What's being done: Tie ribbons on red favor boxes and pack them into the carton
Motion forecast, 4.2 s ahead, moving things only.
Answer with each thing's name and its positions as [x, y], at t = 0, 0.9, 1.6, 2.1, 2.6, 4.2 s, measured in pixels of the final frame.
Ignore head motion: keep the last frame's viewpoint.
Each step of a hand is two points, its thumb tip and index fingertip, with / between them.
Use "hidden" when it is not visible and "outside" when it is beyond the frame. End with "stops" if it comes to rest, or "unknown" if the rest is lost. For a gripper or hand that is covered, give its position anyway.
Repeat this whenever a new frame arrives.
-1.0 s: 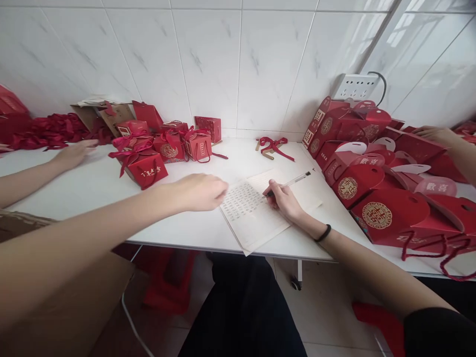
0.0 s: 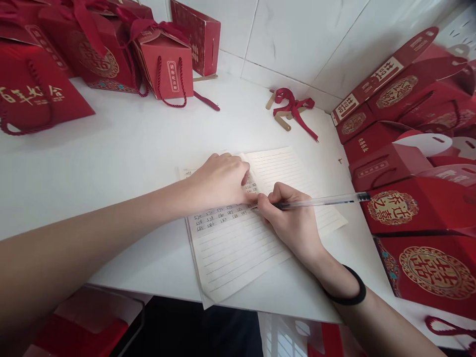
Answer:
clear pen with black grip: [312, 201] [309, 202] [313, 203] [386, 200] [334, 206] [303, 182]
left hand: [260, 198]/[240, 186] [260, 198]/[241, 187] [260, 198]/[241, 187] [255, 189]/[242, 189] [200, 128]/[214, 125] unknown
right hand: [262, 198]/[278, 213] [264, 199]/[283, 214] [267, 199]/[286, 213] [310, 163]/[310, 176] [306, 177]/[300, 159] [287, 178]/[277, 162]

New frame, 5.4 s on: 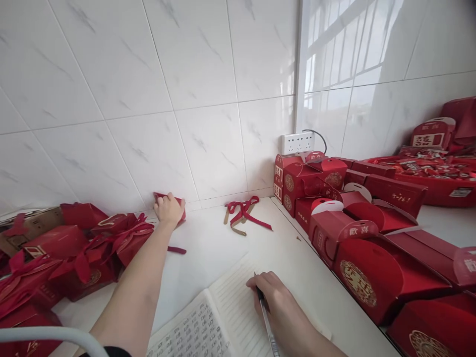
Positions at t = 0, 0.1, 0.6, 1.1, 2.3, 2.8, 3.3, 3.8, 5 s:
clear pen with black grip: [266, 319] [267, 320] [271, 330] outside outside outside hidden hidden hidden
red floral favor box with gold strap: [170, 208] [168, 207] [173, 211] [206, 290] [192, 356] outside outside outside outside
left hand: [182, 201]/[170, 197] [182, 199]/[169, 195] [176, 214]/[158, 196] [188, 300]/[182, 277] [165, 326]/[177, 326] outside/[219, 309] [175, 341]/[184, 324] outside/[189, 334] outside
right hand: [264, 296]/[247, 292] [263, 295]/[246, 291] [268, 296]/[249, 291] [277, 271]/[260, 256] outside/[191, 306] [209, 356]/[196, 287] [213, 333]/[217, 318] [203, 344]/[210, 348] outside

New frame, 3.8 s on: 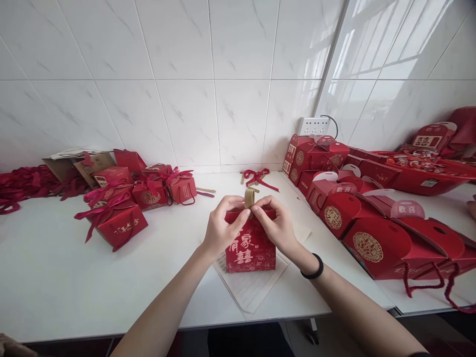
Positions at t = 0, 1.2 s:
left hand: [249, 211]/[245, 204] [246, 220]/[261, 206]
right hand: [254, 206]/[255, 211] [264, 215]/[257, 219]

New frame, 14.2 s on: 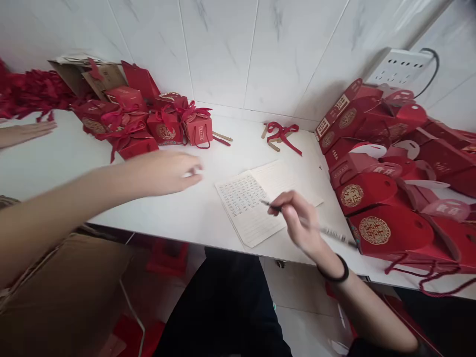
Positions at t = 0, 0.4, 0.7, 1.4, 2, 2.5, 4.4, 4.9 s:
clear pen with black grip: [309, 224] [303, 181] [296, 188] [290, 190] [291, 190] [303, 180] hidden hidden
left hand: [200, 173]/[196, 171] [262, 182]/[253, 181] [256, 189]/[253, 192] [260, 196]/[254, 194] [260, 197]/[254, 195] [258, 194]/[253, 195] [158, 89]/[148, 78] unknown
right hand: [284, 203]/[272, 208] [276, 172]/[282, 181] [266, 181]/[277, 192] [263, 194]/[275, 200] [265, 194]/[275, 200] [281, 173]/[289, 186] unknown

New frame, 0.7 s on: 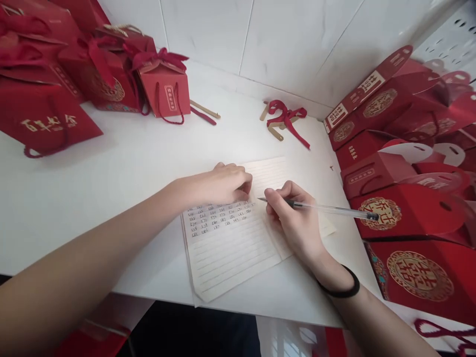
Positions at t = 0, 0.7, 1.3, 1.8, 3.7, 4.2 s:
clear pen with black grip: [318, 207] [304, 207] [306, 207] [327, 191] hidden hidden
plain red unfastened favor box: [86, 13] [86, 13] [86, 13] [86, 13] outside hidden
left hand: [247, 194]/[242, 197] [253, 206]/[243, 201] [253, 207]/[244, 202] [251, 203]/[243, 203] [100, 12]/outside unknown
right hand: [267, 188]/[282, 207] [259, 206]/[277, 218] [261, 206]/[276, 218] [291, 177]/[300, 197] unknown

